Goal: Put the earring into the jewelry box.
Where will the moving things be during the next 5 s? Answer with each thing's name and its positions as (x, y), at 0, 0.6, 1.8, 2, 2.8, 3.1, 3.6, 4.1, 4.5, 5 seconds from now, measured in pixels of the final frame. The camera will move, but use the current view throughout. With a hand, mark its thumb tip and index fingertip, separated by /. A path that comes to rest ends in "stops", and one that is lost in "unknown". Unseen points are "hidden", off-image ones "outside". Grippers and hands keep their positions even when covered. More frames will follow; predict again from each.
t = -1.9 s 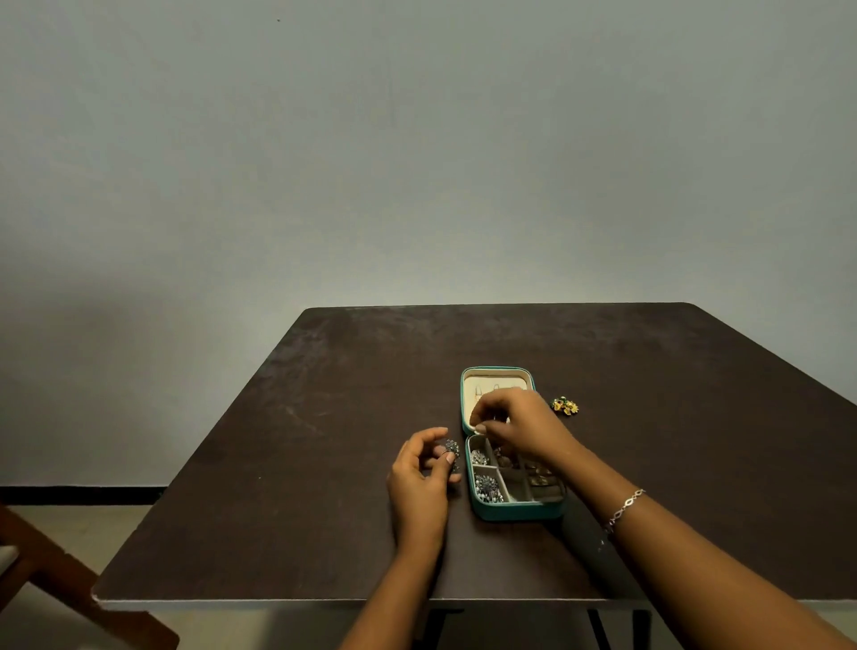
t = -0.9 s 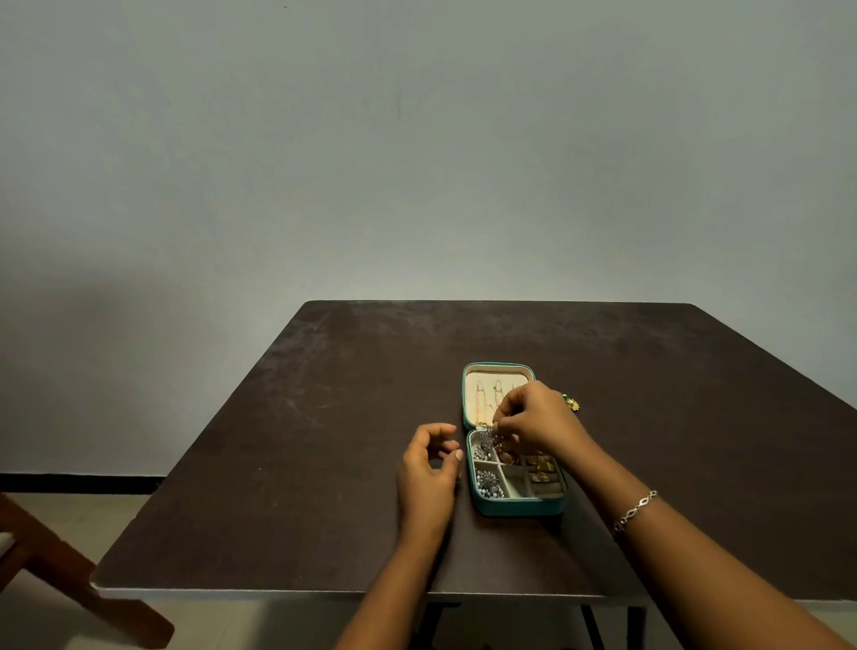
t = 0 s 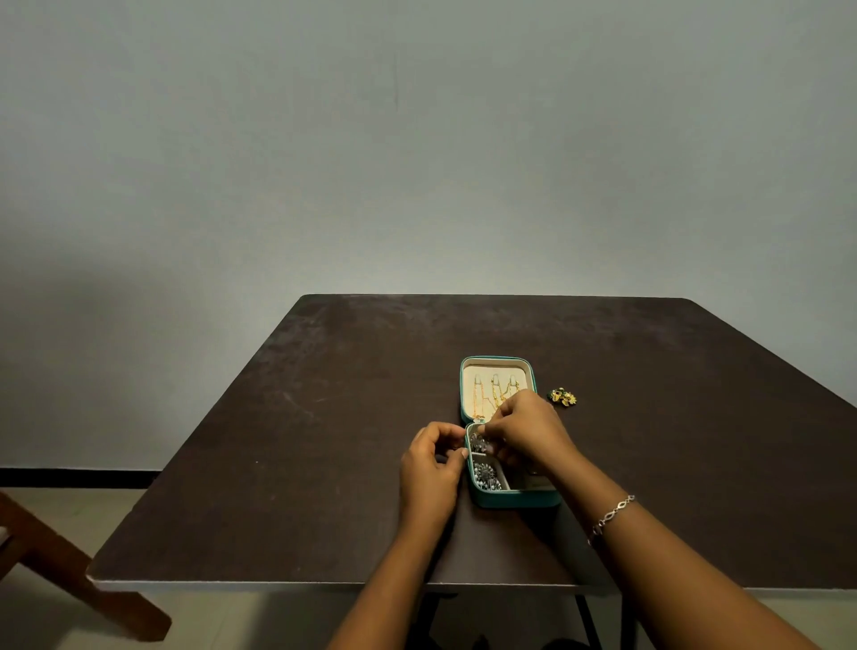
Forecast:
gold and dark bead earring: (569, 399) (569, 399) (568, 397) (563, 398) (570, 399) (579, 396) (592, 395) (603, 403) (659, 446) (661, 458)
gold and dark bead earring: (557, 395) (557, 395) (557, 395) (557, 395) (559, 392) (560, 390) (575, 391) (592, 391) (632, 438) (630, 461)
left hand: (463, 450)/(470, 438) (454, 449)/(469, 439) (517, 389)/(526, 384) (538, 374)/(547, 368) (558, 377)/(559, 379) (552, 375)/(557, 377) (566, 382)/(567, 379) (587, 378)/(595, 374) (652, 436)/(649, 432) (645, 460)/(652, 462)
right hand: (481, 430)/(488, 445) (492, 431)/(478, 433) (573, 399)/(570, 390) (567, 397)/(562, 388) (565, 399)/(570, 399) (574, 391)/(576, 393) (585, 385)/(593, 386) (598, 393)/(601, 394) (650, 427)/(647, 429) (647, 456)/(636, 449)

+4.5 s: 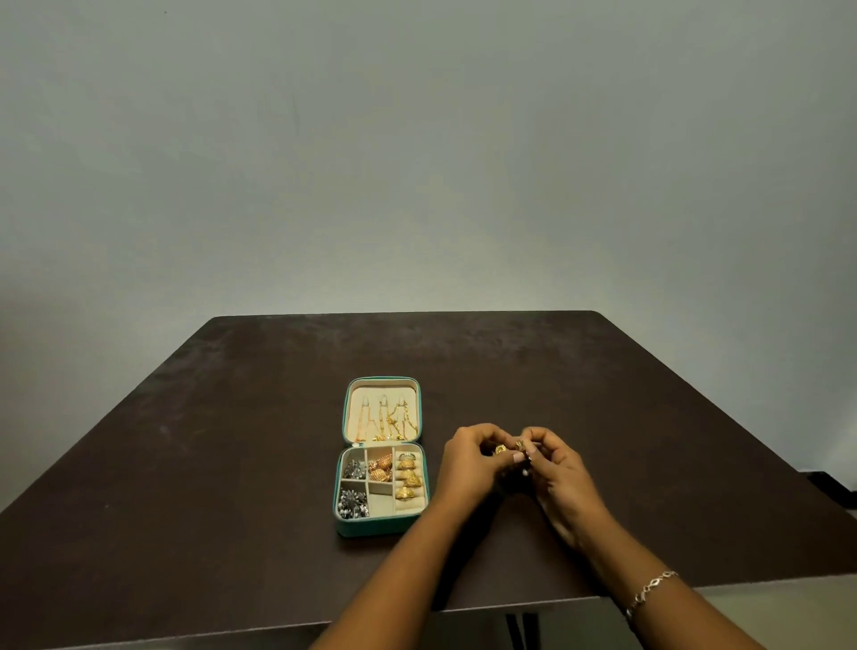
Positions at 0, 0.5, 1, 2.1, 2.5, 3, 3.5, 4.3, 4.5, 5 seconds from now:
gold and dark bead earring: (526, 461) (523, 473) (501, 478) (381, 502) stops
gold and dark bead earring: (502, 454) (496, 477) (421, 442) (315, 471) (317, 471) (319, 471) (343, 466) (395, 489) (386, 491) (389, 503)
left hand: (523, 451)/(520, 447) (516, 475)/(517, 478) (420, 430)/(430, 411) (318, 467)/(326, 449) (321, 466)/(326, 451) (324, 466)/(330, 452) (344, 471)/(337, 436) (328, 475)/(339, 460) (337, 478)/(344, 467) (338, 477)/(348, 470)
right hand: (520, 442)/(516, 444) (511, 472)/(504, 465) (500, 462)/(486, 460) (383, 490)/(374, 497) (377, 481)/(370, 485) (370, 494)/(370, 480) (344, 460)/(334, 443) (381, 475)/(381, 476) (376, 476)/(373, 478) (379, 490)/(368, 484)

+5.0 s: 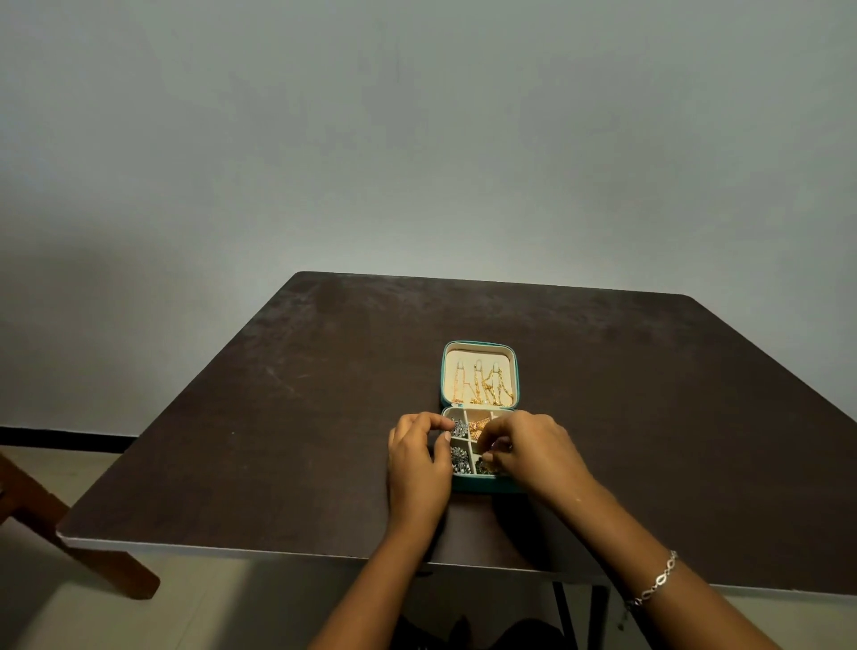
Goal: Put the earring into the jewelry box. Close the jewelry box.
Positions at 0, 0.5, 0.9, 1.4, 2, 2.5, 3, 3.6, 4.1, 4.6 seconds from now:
left hand: (442, 432)/(454, 427) (444, 431)/(454, 427) (442, 431)/(454, 427) (507, 456)/(499, 426) (510, 458)/(502, 445) (470, 420)/(461, 396) (434, 391)/(441, 378) (456, 432)/(445, 374) (453, 411)/(445, 369) (453, 396)/(457, 377)
right hand: (485, 449)/(472, 443) (476, 451)/(469, 440) (488, 452)/(470, 443) (549, 438)/(521, 426) (550, 461)/(514, 440) (523, 446)/(507, 406) (542, 423)/(539, 384) (509, 439)/(515, 389) (539, 394)/(520, 384) (547, 396)/(526, 386)

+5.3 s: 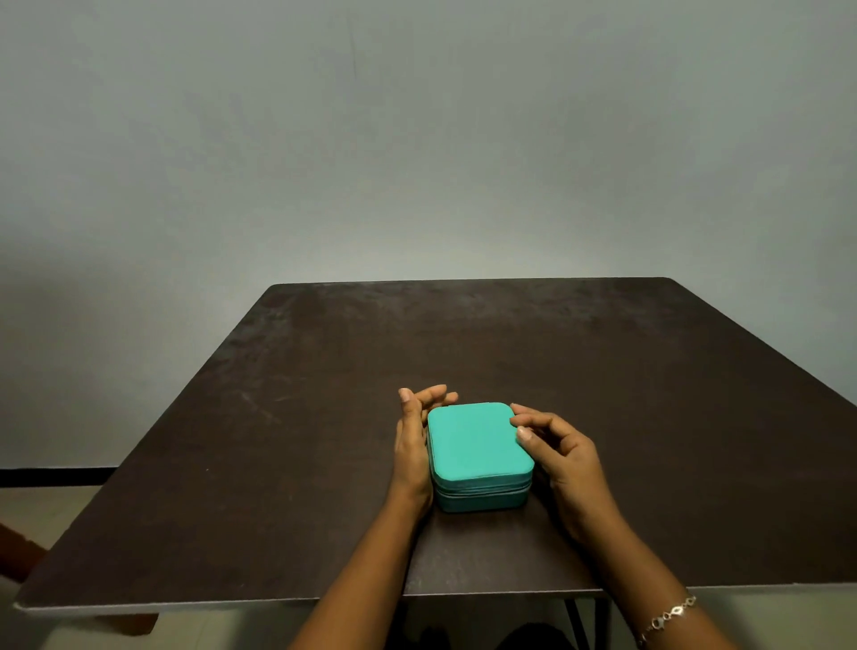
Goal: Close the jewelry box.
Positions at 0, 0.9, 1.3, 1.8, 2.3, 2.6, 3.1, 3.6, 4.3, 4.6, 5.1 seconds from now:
left hand: (410, 388)/(452, 390) (428, 412)/(433, 411) (411, 422)/(413, 426) (412, 479)/(410, 490) (434, 464)/(419, 477) (466, 453)/(433, 388) (478, 473)/(450, 400) (477, 475)/(446, 398) (476, 476)/(448, 400) (475, 478)/(448, 401) (479, 480)/(439, 402)
right hand: (514, 435)/(507, 427) (489, 508)/(485, 411) (490, 505)/(484, 414) (489, 501)/(487, 414) (497, 507)/(511, 397) (479, 536)/(487, 527) (453, 529)/(471, 532) (462, 517)/(470, 526) (550, 496)/(552, 502) (544, 447)/(544, 453) (519, 406)/(521, 408)

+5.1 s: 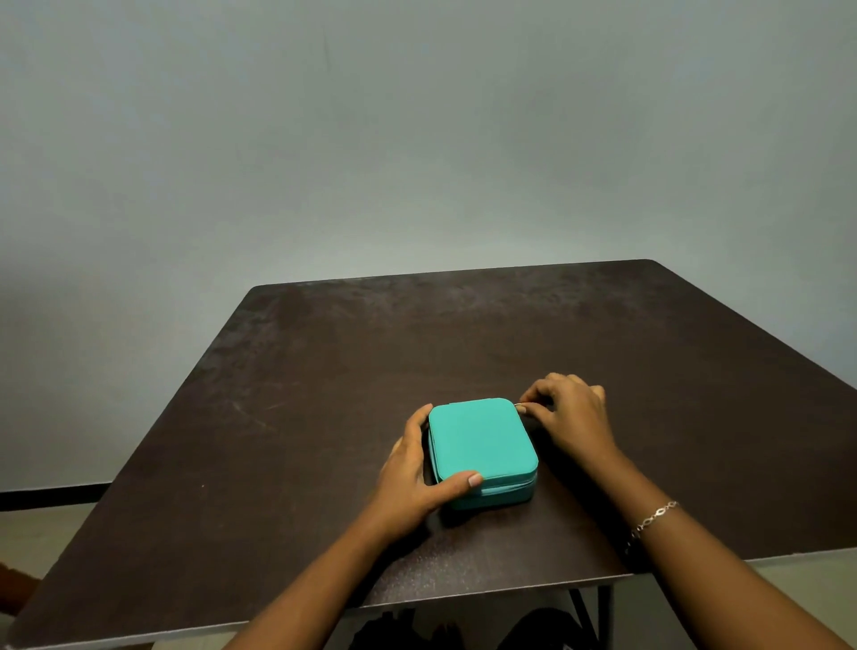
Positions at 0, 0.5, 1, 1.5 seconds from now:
teal jewelry box: (482, 450) (483, 452) (480, 421) (468, 344)
left hand: (486, 477)/(439, 400) (488, 469)/(431, 402) (448, 391)/(477, 398) (442, 311)/(460, 333)
right hand: (517, 398)/(519, 400) (515, 397)/(505, 399) (525, 391)/(485, 396) (501, 314)/(471, 332)

